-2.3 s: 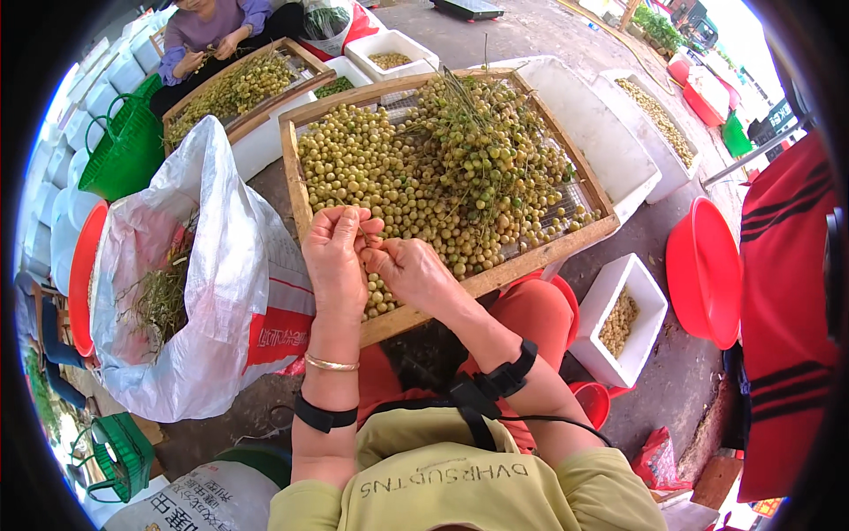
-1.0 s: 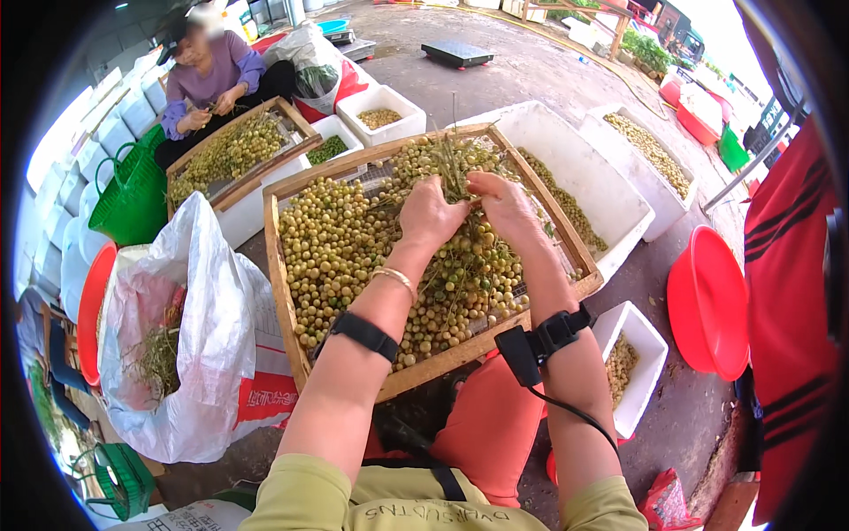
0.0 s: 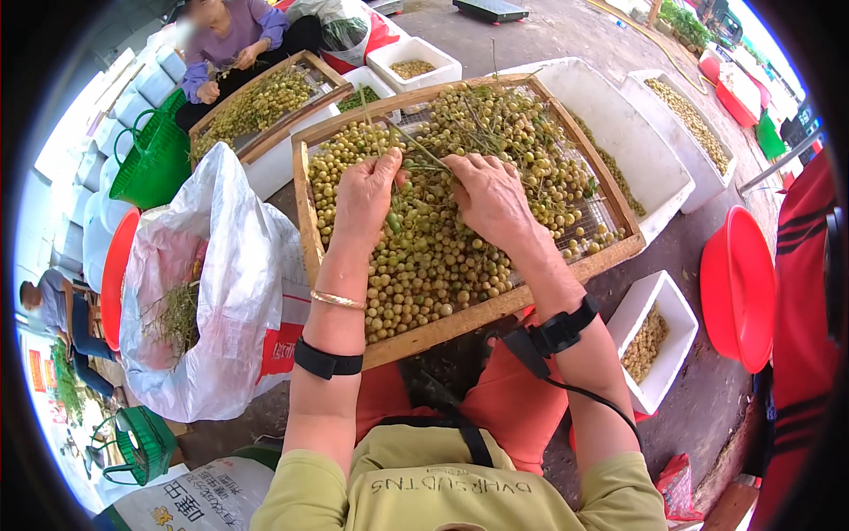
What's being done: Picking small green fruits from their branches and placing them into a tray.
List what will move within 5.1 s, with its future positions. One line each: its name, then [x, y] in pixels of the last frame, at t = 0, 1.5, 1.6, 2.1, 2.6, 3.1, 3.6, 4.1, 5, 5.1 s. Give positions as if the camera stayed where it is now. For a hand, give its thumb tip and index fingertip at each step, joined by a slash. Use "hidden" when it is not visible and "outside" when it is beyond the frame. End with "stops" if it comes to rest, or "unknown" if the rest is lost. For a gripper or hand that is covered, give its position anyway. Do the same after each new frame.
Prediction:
branch with small green fruits: [418, 183] [426, 216] [423, 218] [421, 216] [422, 223] [436, 213] [448, 218] [431, 203] [370, 260] [350, 256]
left hand: [396, 152]/[399, 185] [431, 213]/[434, 205] [428, 212]/[431, 205] [416, 205]/[419, 195] [419, 221]/[416, 209] [440, 209]/[445, 215] [440, 199]/[445, 204] [402, 216]/[410, 226] [337, 211]/[355, 224] [320, 210]/[334, 221]
right hand: [463, 192]/[449, 162] [437, 204]/[443, 212] [436, 203]/[444, 214] [434, 202]/[424, 192] [434, 206]/[431, 210] [458, 227]/[446, 192] [482, 194]/[473, 200] [489, 147]/[483, 151] [393, 231]/[403, 236] [406, 222]/[409, 228]

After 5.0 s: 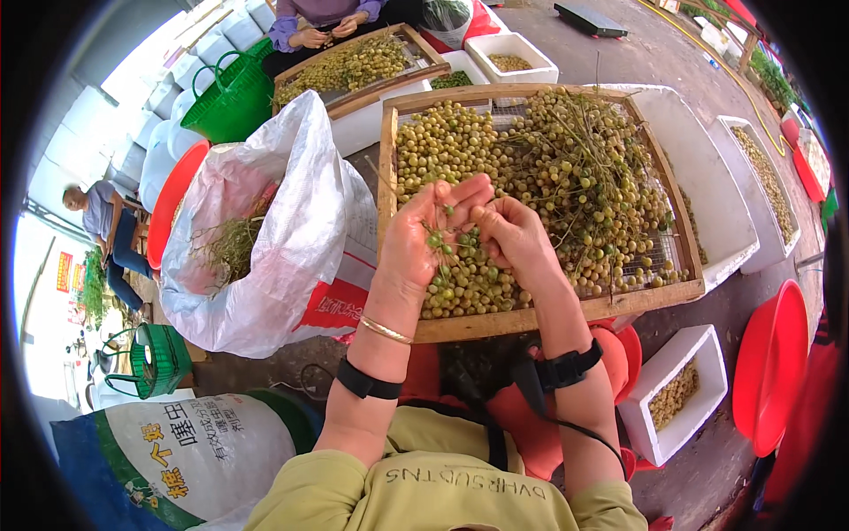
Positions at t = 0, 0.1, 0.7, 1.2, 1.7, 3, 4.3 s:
branch with small green fruits: [448, 236] [430, 227] [405, 237] [414, 231] [425, 236] [437, 248] [431, 236]
left hand: [427, 180]/[443, 196] [410, 174]/[423, 188] [374, 185]/[383, 196] [375, 189]/[393, 195] [412, 187]/[422, 201] [421, 201]/[435, 203] [415, 196]/[423, 200]
right hand: [477, 213]/[484, 221] [492, 208]/[493, 214] [490, 232]/[479, 242] [479, 235]/[474, 246] [449, 250]/[452, 249] [465, 249]/[458, 226] [478, 243]/[479, 250]

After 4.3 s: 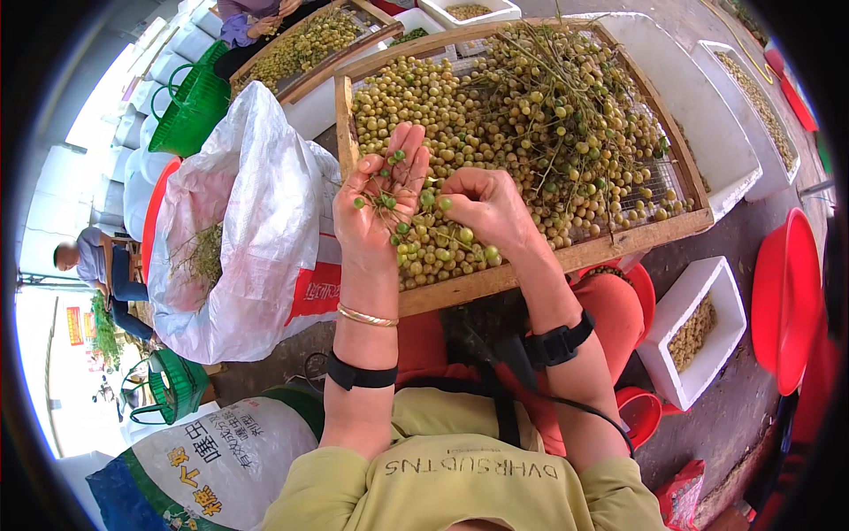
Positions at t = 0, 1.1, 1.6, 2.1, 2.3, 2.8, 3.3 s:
branch with small green fruits: [395, 196] [368, 174] [379, 182] [361, 177] [374, 181] [369, 188] [343, 174]
left hand: [370, 158]/[378, 160] [335, 151]/[338, 147] [343, 162]/[357, 141] [336, 161]/[349, 141] [341, 156]/[341, 157] [340, 152]/[340, 161] [315, 149]/[313, 156]
right hand: [450, 195]/[454, 203] [498, 150]/[478, 159] [438, 198]/[433, 174] [460, 206]/[453, 194] [434, 217]/[436, 183] [401, 208]/[400, 213] [458, 208]/[473, 157]

